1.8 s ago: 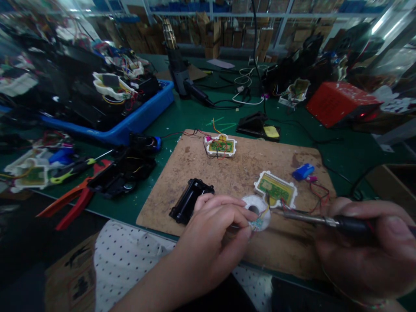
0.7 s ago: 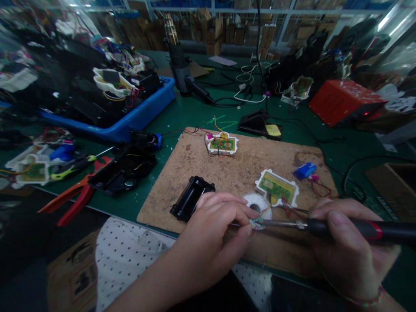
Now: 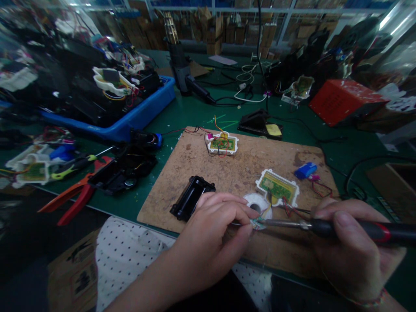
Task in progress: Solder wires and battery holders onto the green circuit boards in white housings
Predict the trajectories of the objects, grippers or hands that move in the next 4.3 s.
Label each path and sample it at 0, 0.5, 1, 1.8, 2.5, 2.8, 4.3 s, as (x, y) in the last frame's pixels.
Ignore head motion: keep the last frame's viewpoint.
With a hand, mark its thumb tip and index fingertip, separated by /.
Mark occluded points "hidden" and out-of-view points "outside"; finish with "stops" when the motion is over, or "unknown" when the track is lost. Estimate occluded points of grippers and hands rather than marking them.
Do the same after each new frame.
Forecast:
black and red soldering iron: (337, 229) (334, 228) (339, 229) (346, 224) (352, 218) (388, 184) (298, 100)
black plastic battery holder: (192, 198) (192, 198) (192, 198) (192, 198) (192, 198) (192, 198) (200, 186)
left hand: (247, 226)/(250, 232) (247, 226)/(250, 233) (247, 226)/(251, 232) (247, 226)/(252, 232) (248, 227)/(250, 232) (243, 227)/(250, 232) (222, 231)/(227, 220)

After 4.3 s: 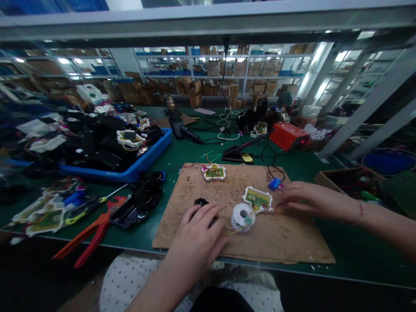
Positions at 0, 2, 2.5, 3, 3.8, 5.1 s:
white-housed circuit board with magenta part: (213, 173) (213, 173) (213, 173) (216, 170) hidden (198, 223)
left hand: (223, 234)/(226, 226) (50, 83)/(37, 77) (140, 145)/(139, 135) (228, 176)/(207, 158) unknown

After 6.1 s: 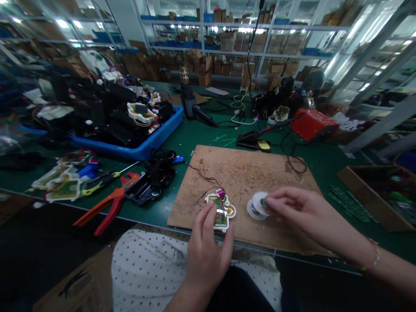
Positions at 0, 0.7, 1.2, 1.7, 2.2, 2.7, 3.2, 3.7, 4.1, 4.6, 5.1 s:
white-housed circuit board with magenta part: (220, 212) (230, 217) (230, 216) (233, 212) (231, 215) (232, 215) (232, 214) (233, 214) (233, 214) (230, 215) (231, 209)
left hand: (226, 225)/(217, 207) (236, 231)/(227, 213) (237, 231)/(224, 212) (238, 211)/(238, 209) (232, 211)/(237, 211) (235, 212)/(239, 213) (236, 211)/(238, 212) (233, 210)/(237, 211) (230, 208)/(233, 199) (232, 211)/(235, 208) (239, 201)/(236, 196)
right hand: (267, 202)/(263, 204) (259, 204)/(257, 206) (277, 184)/(277, 186) (288, 173)/(287, 176) stops

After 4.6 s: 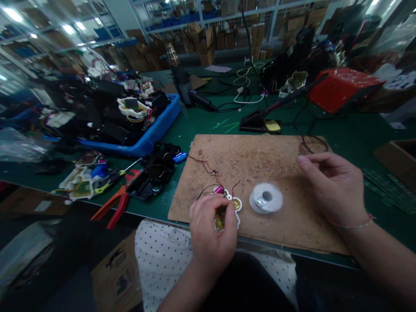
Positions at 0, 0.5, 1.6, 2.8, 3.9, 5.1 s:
black and red soldering iron: (293, 94) (293, 94) (293, 94) (293, 94) (390, 129) (343, 202)
white-housed circuit board with magenta part: (224, 212) (228, 205) (225, 201) (230, 208) (236, 215) (240, 216)
tiny green circuit board: (261, 203) (261, 203) hidden (254, 195) (261, 203) (263, 204)
left hand: (228, 207)/(231, 204) (237, 195)/(234, 190) (232, 195)/(236, 197) (249, 203)/(253, 207) (254, 209)/(257, 214) (254, 209)/(257, 214)
right hand: (296, 160)/(299, 161) (296, 162)/(300, 163) (240, 193)/(237, 191) (254, 202)/(257, 204) (398, 113)/(394, 135) (341, 187)/(341, 201)

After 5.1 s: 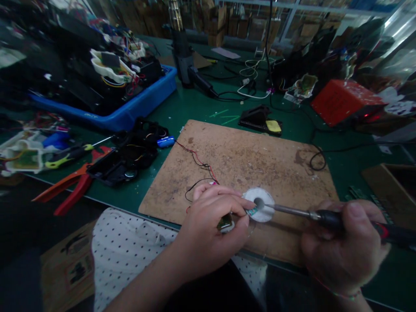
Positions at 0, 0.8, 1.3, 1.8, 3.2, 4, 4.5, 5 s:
black and red soldering iron: (341, 222) (323, 225) (322, 225) (321, 226) hidden (290, 202) stops
white-housed circuit board with magenta part: (226, 222) (224, 220) (224, 219) (225, 220) (225, 220) (215, 215) stops
left hand: (243, 215)/(246, 223) (242, 215)/(246, 222) (242, 215)/(246, 222) (241, 214)/(246, 221) (241, 216)/(245, 222) (227, 209)/(228, 190) (222, 199)/(225, 194) (222, 201)/(225, 201)
right hand: (345, 206)/(339, 221) (323, 210)/(325, 223) stops

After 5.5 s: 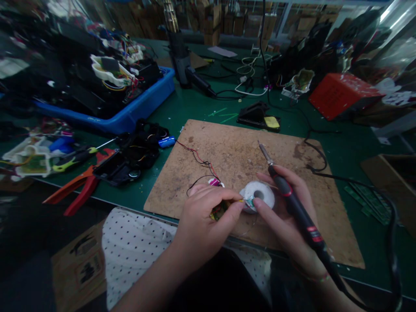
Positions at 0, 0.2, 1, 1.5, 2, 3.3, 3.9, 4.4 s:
black and red soldering iron: (290, 195) (290, 196) (290, 197) (313, 196) (346, 205) (319, 218) stops
white-housed circuit board with magenta part: (220, 208) (222, 211) (230, 216) (230, 218) stops
left hand: (239, 202)/(242, 205) (243, 207)/(244, 211) (245, 207)/(248, 212) stops
right hand: (255, 204)/(275, 169) (255, 204)/(275, 169) (255, 204)/(275, 171) (280, 192)/(304, 167) (364, 200)/(337, 203) (318, 205)/(320, 219) (319, 207)/(320, 219) (321, 210)/(322, 222)

